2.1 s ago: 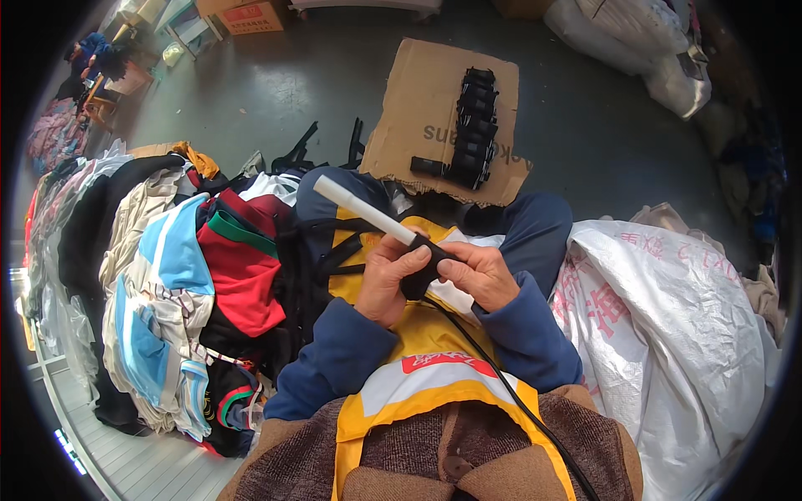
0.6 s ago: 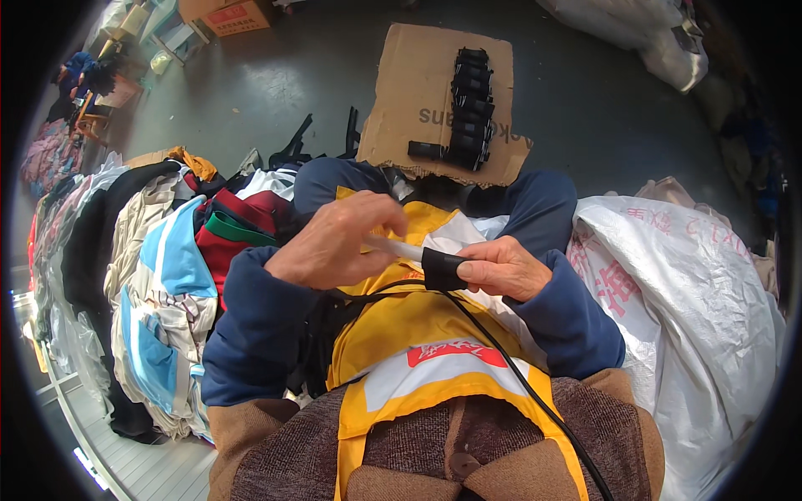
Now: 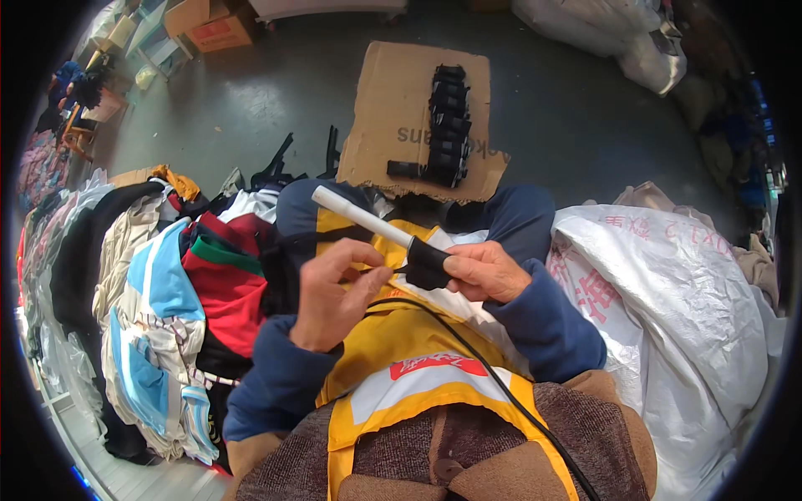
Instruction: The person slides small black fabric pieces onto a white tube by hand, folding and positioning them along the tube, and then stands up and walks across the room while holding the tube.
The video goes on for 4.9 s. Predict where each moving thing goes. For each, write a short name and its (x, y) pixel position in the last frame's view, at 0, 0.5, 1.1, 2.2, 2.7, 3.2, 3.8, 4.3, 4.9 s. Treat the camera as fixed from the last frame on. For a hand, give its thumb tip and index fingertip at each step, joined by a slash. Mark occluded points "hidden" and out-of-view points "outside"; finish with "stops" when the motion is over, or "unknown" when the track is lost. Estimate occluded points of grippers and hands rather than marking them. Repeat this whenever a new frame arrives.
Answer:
white tube: (396, 234) (382, 234) (373, 222) (371, 118) (396, 118) (392, 116) (389, 120) (383, 117) (395, 164)
black fabric strip: (427, 263) (405, 264) (401, 246) (390, 135) (413, 123) (412, 121) (409, 124) (404, 123) (420, 170)
left hand: (380, 274)/(376, 261) (394, 260)/(397, 256) (399, 249)/(400, 240) (388, 121)/(388, 132) (400, 111)/(410, 120) (402, 110)/(403, 113) (399, 114)/(399, 119) (396, 112)/(395, 116) (407, 156)/(406, 157)
right hand: (449, 265)/(436, 267) (423, 276)/(411, 266) (409, 257)/(405, 243) (402, 141)/(404, 127) (429, 115)/(427, 115) (433, 113)/(432, 112) (435, 115)/(439, 112) (433, 119)/(440, 117) (429, 163)/(426, 159)

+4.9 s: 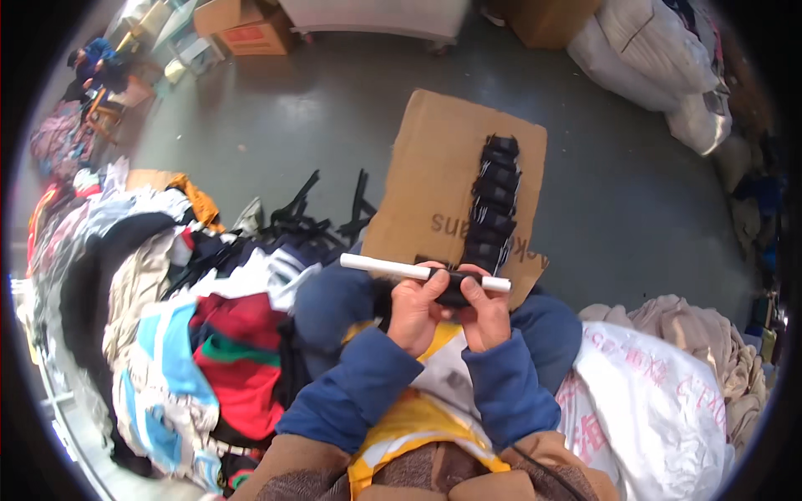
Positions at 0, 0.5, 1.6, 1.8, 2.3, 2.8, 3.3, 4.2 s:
white tube: (426, 273) (396, 403) (394, 417) (378, 408) (372, 403) (402, 407) stops
black fabric strip: (454, 286) (427, 413) (420, 423) (415, 420) (405, 411) (426, 414) (434, 415) (438, 410)
left hand: (441, 271)/(440, 267) (413, 408)/(419, 390) (409, 421)/(409, 409) (403, 415)/(398, 402) (394, 407)/(389, 396) (414, 412)/(415, 402) (431, 423)/(428, 409) (429, 418)/(429, 405)
right hand: (464, 280)/(463, 267) (433, 407)/(448, 387) (441, 417)/(448, 398) (465, 403)/(469, 389) (457, 402)/(455, 385) (441, 412)/(447, 392) (447, 408)/(453, 391) (454, 402)/(459, 384)

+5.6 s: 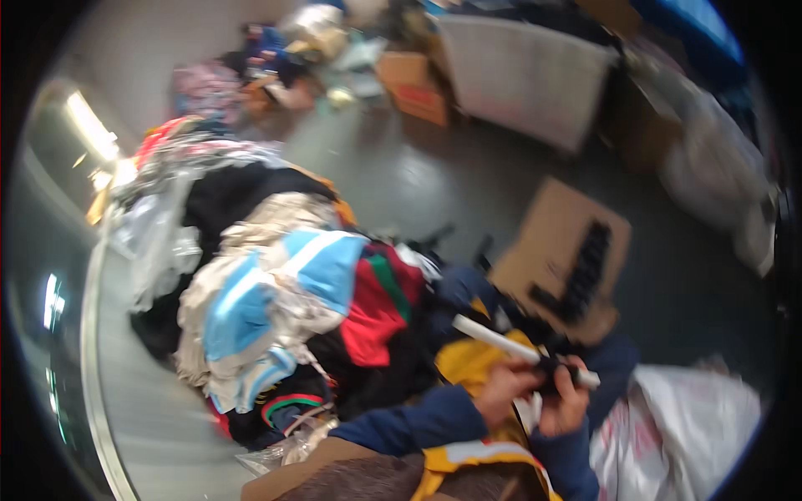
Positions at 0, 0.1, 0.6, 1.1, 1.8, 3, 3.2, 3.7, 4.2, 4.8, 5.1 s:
white tube: (526, 352) (515, 349) (514, 363) (505, 353) (503, 353) (517, 363) stops
black fabric strip: (554, 371) (542, 367) (539, 377) (532, 367) (524, 368) (537, 375) (537, 378) (541, 378) (542, 378) (536, 388) (534, 385)
left hand: (541, 373)/(544, 367) (529, 368)/(534, 360) (536, 373)/(532, 359) (527, 358)/(524, 349) (524, 360)/(522, 351) (527, 370)/(525, 360) (528, 373)/(529, 360) (525, 371)/(529, 367) (528, 367)/(529, 362) (520, 380)/(529, 370) (492, 363)/(501, 353)
right hand: (562, 370)/(569, 354) (551, 363)/(559, 349) (550, 371)/(548, 364) (571, 367)/(572, 358) (548, 371)/(553, 359) (547, 371)/(551, 361) (548, 370)/(551, 361) (553, 373)/(557, 363) (556, 370)/(558, 366) (547, 373)/(551, 370) (547, 371)/(550, 367)

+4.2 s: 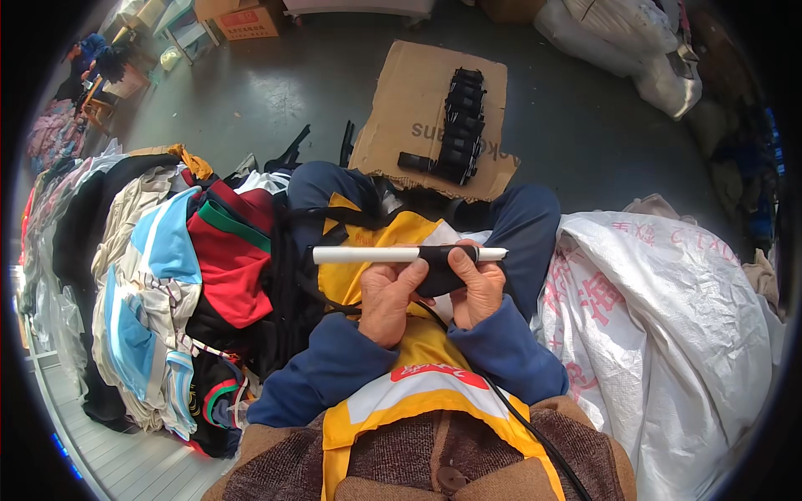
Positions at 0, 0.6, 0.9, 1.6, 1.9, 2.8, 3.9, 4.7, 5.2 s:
white tube: (410, 254) (409, 268) (408, 262) (416, 243) (416, 243) (397, 246) (402, 252) (414, 249) (408, 226)
black fabric strip: (444, 266) (441, 280) (437, 276) (445, 262) (443, 260) (418, 262) (427, 266) (484, 246) (446, 237)
left hand: (420, 258)/(422, 250) (417, 276)/(421, 262) (374, 267)/(378, 252) (396, 286)/(402, 281) (446, 259)/(439, 242) (407, 236)/(415, 240) (412, 246)/(419, 240) (460, 251)/(462, 210) (433, 243)/(434, 229)
right hand: (457, 252)/(461, 245) (447, 258)/(452, 252) (446, 255)/(450, 248) (459, 245)/(464, 235) (452, 250)/(460, 236) (440, 268)/(451, 242) (442, 261)/(449, 240) (528, 240)/(503, 212) (479, 231)/(476, 211)

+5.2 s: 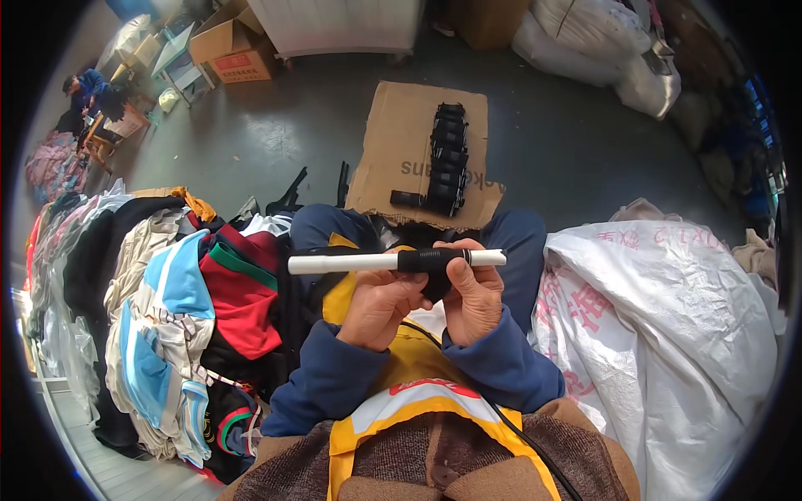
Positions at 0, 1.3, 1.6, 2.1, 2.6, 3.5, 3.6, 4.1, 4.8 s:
white tube: (397, 261) (392, 269) (398, 273) (398, 281) (397, 284) (396, 284) (399, 284) (401, 278) (402, 275)
black fabric strip: (432, 267) (424, 282) (429, 284) stops
left hand: (421, 273)/(421, 261) (410, 274)/(407, 258) (414, 275)/(408, 260) (422, 285)/(414, 266) (421, 287)/(414, 268) (421, 291)/(415, 270) (424, 293)/(417, 274) (425, 286)/(419, 269) (423, 279)/(418, 267)
right hand: (460, 259)/(457, 242) (443, 271)/(437, 258) (439, 272)/(441, 258) (438, 283)/(437, 270) (445, 275)/(445, 265) (436, 283)/(440, 264) (437, 281)/(444, 260) stops

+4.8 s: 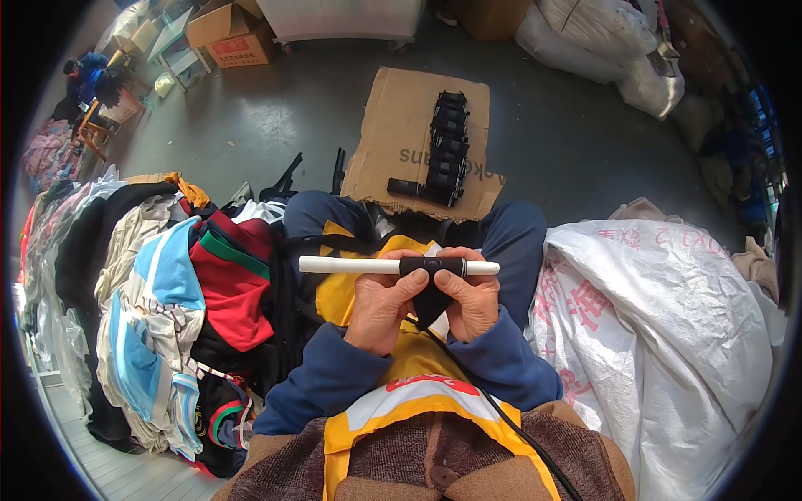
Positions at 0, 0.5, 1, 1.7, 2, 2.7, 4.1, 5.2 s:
white tube: (400, 266) (401, 270) (395, 270) (401, 267) (398, 270) (393, 274) (384, 265) (361, 277)
black fabric strip: (431, 278) (434, 280) (430, 279) (434, 280) (429, 280) (426, 280) (413, 287) (389, 293)
left hand: (422, 271)/(417, 257) (427, 281)/(419, 260) (423, 279)/(416, 258) (417, 283)/(414, 255) (420, 277)/(412, 256) (418, 286)/(412, 261) (406, 297)/(409, 276) (354, 257)/(353, 250)
right hand: (439, 277)/(450, 253) (441, 273)/(445, 254) (441, 270)/(446, 251) (441, 269)/(446, 252) (438, 273)/(442, 254) (438, 271)/(438, 257) (420, 294)/(411, 281) (397, 301)/(398, 295)

